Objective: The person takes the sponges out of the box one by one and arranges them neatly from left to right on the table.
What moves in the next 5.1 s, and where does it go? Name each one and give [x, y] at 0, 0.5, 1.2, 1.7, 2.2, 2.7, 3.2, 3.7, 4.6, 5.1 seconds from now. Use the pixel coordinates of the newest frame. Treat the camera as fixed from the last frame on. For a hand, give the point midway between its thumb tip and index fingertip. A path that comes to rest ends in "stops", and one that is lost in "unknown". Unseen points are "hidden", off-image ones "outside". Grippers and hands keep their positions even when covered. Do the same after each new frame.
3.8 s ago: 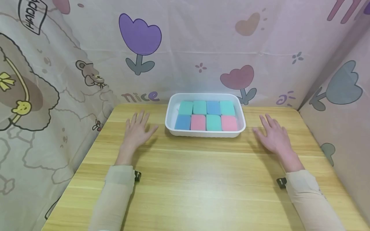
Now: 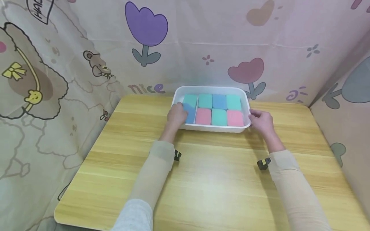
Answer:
blue sponge: [188, 114] [186, 109] [167, 119] [162, 133] [157, 138] [151, 139] [149, 140] [149, 140] [150, 132] [150, 132]
left hand: [181, 109] [176, 102] [157, 114] [151, 128] [147, 132] [141, 134] [140, 136] [138, 135] [161, 97] [179, 88]

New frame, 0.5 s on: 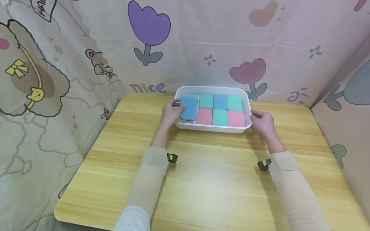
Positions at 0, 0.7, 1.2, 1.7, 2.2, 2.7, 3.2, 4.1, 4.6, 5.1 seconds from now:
blue sponge: [188, 108] [170, 118] [164, 132] [159, 137] [153, 138] [152, 138] [152, 138] [155, 131] stops
left hand: [178, 102] [159, 113] [153, 127] [149, 132] [142, 133] [141, 135] [139, 134] [162, 96] [181, 88] [188, 98]

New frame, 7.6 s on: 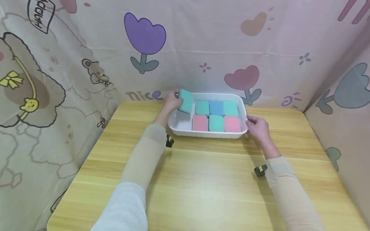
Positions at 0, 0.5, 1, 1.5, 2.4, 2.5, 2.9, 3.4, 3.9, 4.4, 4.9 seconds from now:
green sponge: [185, 101] [182, 101] [175, 110] [168, 126] [165, 144] [166, 146] [168, 148] [168, 148] [167, 148] [165, 149] [163, 149]
left hand: [176, 95] [171, 96] [162, 106] [156, 121] [156, 137] [157, 138] [162, 139] [168, 146] [167, 149] [163, 149] [161, 149]

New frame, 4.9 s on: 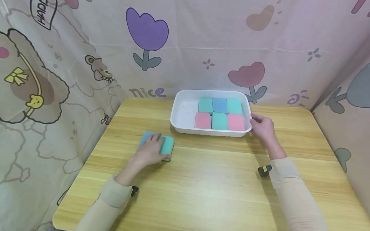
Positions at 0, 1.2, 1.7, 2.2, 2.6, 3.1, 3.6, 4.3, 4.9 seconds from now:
pink sponge: [203, 121] [203, 121] [203, 121] [203, 121] [204, 121] [205, 119] [204, 118] [201, 114] [196, 120]
left hand: [164, 147] [181, 101] [190, 108] [195, 114] [198, 114] [197, 114] [196, 112] [190, 106] [184, 112]

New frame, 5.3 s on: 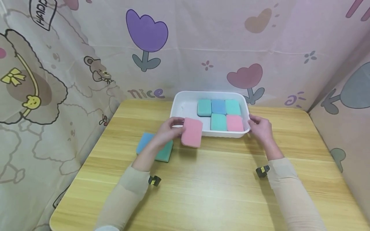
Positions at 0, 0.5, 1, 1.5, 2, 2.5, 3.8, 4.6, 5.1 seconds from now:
pink sponge: [191, 133] [189, 145] [187, 149] [186, 150] [184, 152] [181, 153] stops
left hand: [181, 124] [179, 136] [179, 139] [180, 141] [180, 145] [178, 149] [181, 133] [193, 97] [193, 101]

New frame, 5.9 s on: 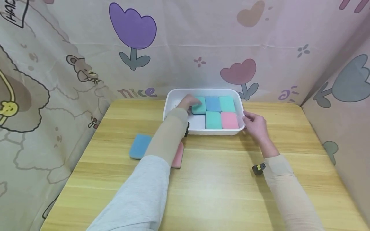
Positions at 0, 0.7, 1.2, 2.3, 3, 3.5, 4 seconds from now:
green sponge: [199, 105] [200, 104] [198, 103] [199, 102] [191, 119] [189, 136] [193, 150]
left hand: [194, 101] [190, 103] [190, 99] [187, 97] [179, 114] [177, 132] [182, 144]

